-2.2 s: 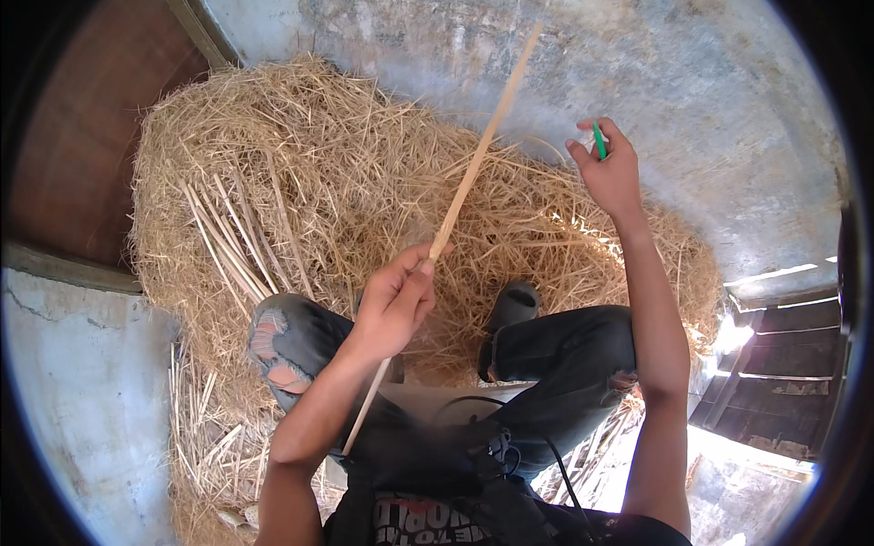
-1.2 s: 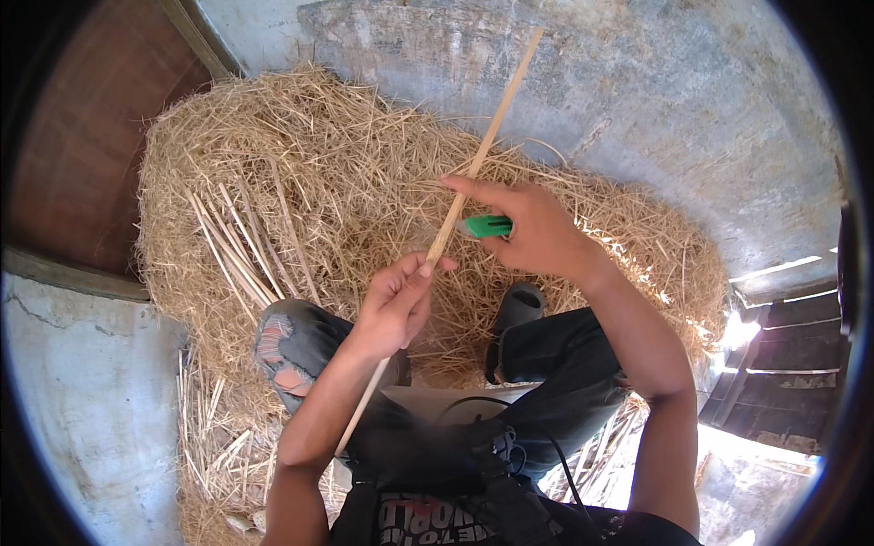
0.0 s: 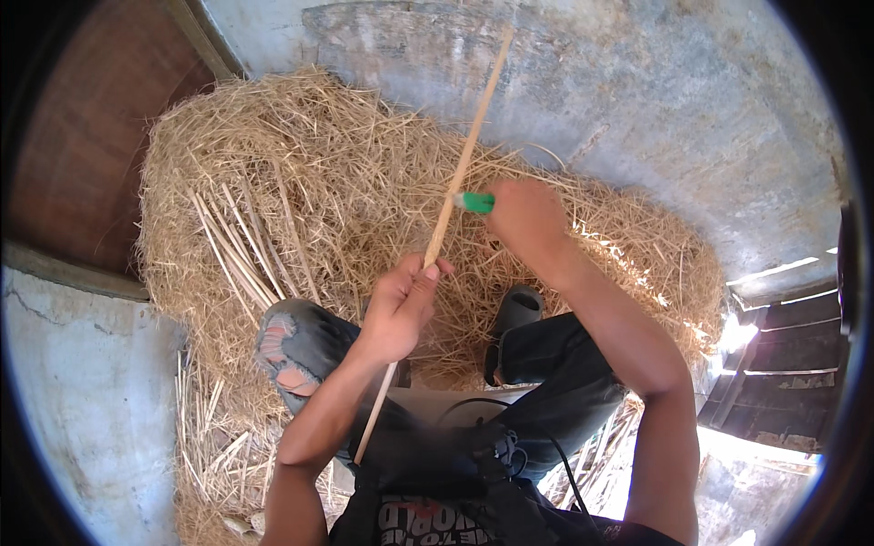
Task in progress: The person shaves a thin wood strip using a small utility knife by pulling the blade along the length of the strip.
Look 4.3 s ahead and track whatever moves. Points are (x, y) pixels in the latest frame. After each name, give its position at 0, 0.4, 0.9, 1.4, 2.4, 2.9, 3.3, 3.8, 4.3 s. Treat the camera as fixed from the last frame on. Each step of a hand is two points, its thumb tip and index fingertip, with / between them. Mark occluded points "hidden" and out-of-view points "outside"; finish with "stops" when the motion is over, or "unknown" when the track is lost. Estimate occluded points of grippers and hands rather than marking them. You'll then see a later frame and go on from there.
long thin wood strip: (436, 246) (482, 276) (452, 242) (439, 256) (454, 261) (441, 249) (425, 250) (437, 257) (435, 259)
green utility knife: (482, 203) (600, 125) (484, 238) (483, 205) (543, 172) (516, 202) (455, 256) (508, 204) (493, 187)
left hand: (433, 267)/(446, 271) (465, 305)/(474, 304) (438, 267)/(462, 283) (437, 277)/(450, 287) (449, 280)/(464, 269) (427, 271)/(451, 257) (420, 260)/(439, 243) (426, 274)/(449, 253) (424, 274)/(447, 256)
right hand: (495, 209)/(493, 209) (593, 147)/(595, 149) (491, 244)/(489, 236) (501, 211)/(502, 212) (495, 172)/(501, 189) (487, 215)/(502, 221) (474, 261)/(477, 257) (513, 218)/(513, 212) (505, 205)/(506, 205)

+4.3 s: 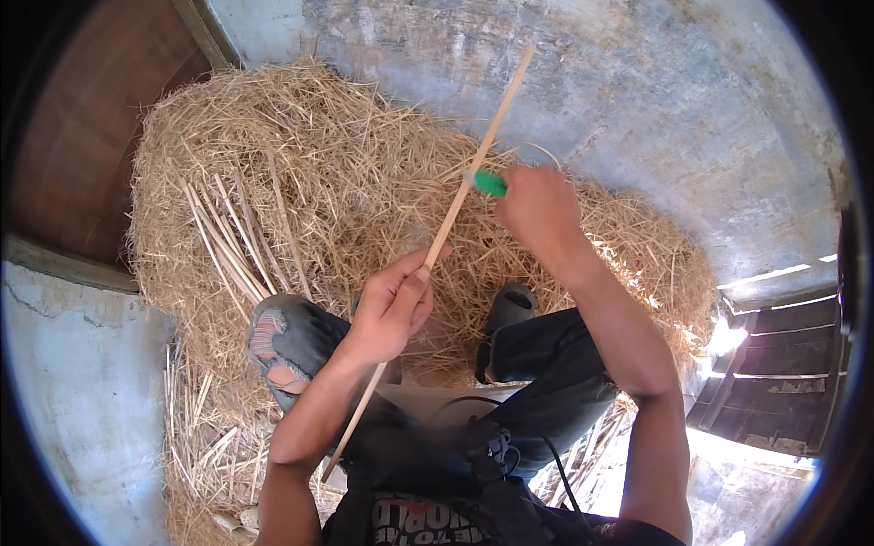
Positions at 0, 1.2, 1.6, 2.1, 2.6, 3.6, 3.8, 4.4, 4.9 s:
long thin wood strip: (433, 255) (430, 253) (469, 269) (464, 269) (478, 271) (440, 239) (437, 238) (446, 251) (438, 235)
green utility knife: (493, 184) (479, 198) (612, 166) (556, 177) (599, 156) (476, 236) (472, 240) (521, 150) (472, 232)
left hand: (423, 270)/(446, 252) (428, 267)/(445, 240) (461, 295)/(474, 263) (461, 290)/(474, 270) (462, 299)/(482, 286) (439, 268)/(432, 243) (432, 266)/(426, 238) (434, 282)/(437, 253) (428, 264)/(431, 236)
right hand: (504, 202)/(505, 203) (497, 204)/(500, 201) (578, 146)/(572, 158) (513, 171)/(518, 188) (567, 130)/(560, 149) (477, 245)/(488, 245) (476, 251)/(485, 251) (519, 173)/(521, 174) (481, 235)/(481, 231)

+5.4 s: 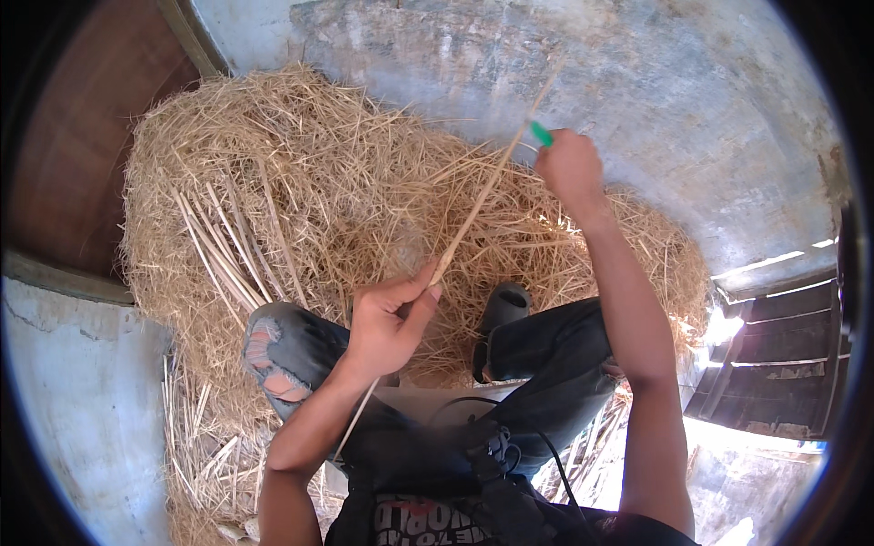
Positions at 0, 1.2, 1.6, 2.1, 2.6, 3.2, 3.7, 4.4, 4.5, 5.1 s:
long thin wood strip: (448, 257) (438, 277) (417, 270) (411, 274) (454, 297) (421, 279) (442, 292) (411, 273) (412, 273) (426, 273)
green utility knife: (544, 136) (517, 183) (478, 218) (454, 215) (569, 130) (467, 224) (573, 135) (447, 243) (452, 228) (549, 161)
left hand: (432, 292)/(433, 264) (436, 275)/(456, 269) (421, 261)/(438, 252) (418, 269)/(429, 259) (454, 295)/(468, 284) (424, 273)/(432, 250) (441, 295)/(448, 269) (418, 266)/(434, 251) (418, 267)/(433, 253) (425, 264)/(451, 258)
right hand: (547, 155)/(545, 156) (484, 178)/(473, 192) (465, 231)/(479, 235) (476, 218)/(480, 217) (576, 150)/(579, 151) (479, 235)/(485, 231) (573, 151)/(577, 157) (463, 250)/(468, 246) (469, 234)/(474, 231) (537, 177)/(543, 181)

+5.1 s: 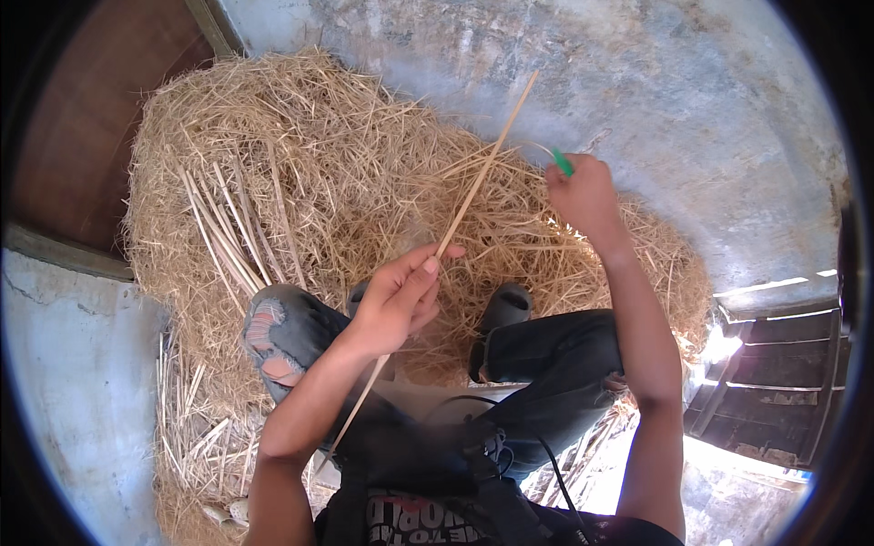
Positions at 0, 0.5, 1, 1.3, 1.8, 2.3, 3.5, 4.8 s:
long thin wood strip: (432, 269) (411, 265) (416, 272) (463, 295) (441, 278) (421, 265) (466, 276) (470, 258)
green utility knife: (564, 164) (456, 206) (477, 180) (586, 143) (513, 196) (456, 249) (584, 158) (591, 146)
left hand: (432, 260)/(458, 255) (413, 252)/(439, 244) (414, 259)/(442, 254) (455, 293)/(482, 286) (437, 270)/(466, 264) (418, 255)/(444, 249) (454, 289)/(477, 275) (458, 295)/(463, 262)
right hand: (551, 179)/(556, 184) (476, 220)/(477, 218) (493, 200)/(496, 202) (583, 158)/(592, 163) (516, 208)/(523, 209) (475, 258)/(478, 254) (551, 137)/(546, 165) (592, 139)/(582, 153)

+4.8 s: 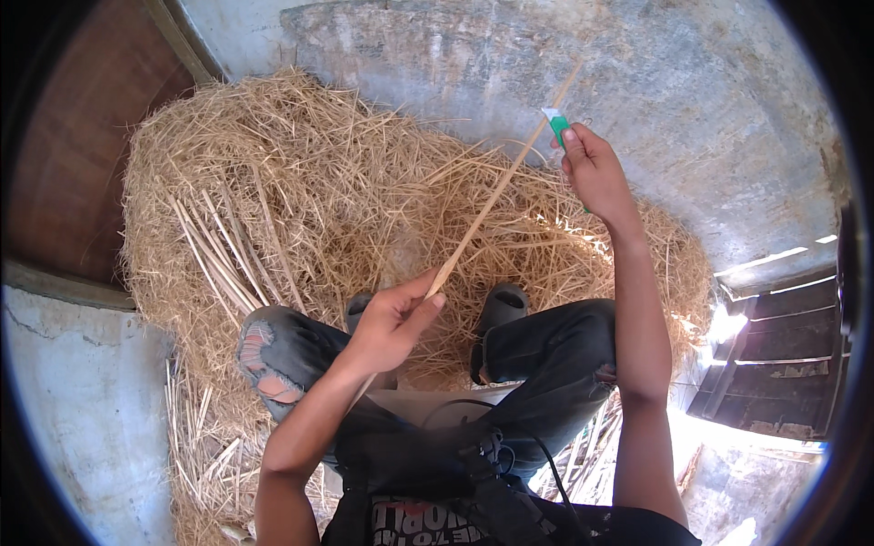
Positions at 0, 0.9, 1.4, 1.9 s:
long thin wood strip: (451, 263) (430, 246) (420, 242) (419, 243)
green utility knife: (564, 139) (479, 184) (469, 187) (459, 198)
left hand: (441, 302)/(445, 268) (423, 288)/(427, 256) (417, 283)/(421, 251) (416, 284)/(419, 252)
right hand: (564, 131)/(556, 147) (487, 175)/(500, 197) (477, 178)/(492, 200) (466, 190)/(482, 211)

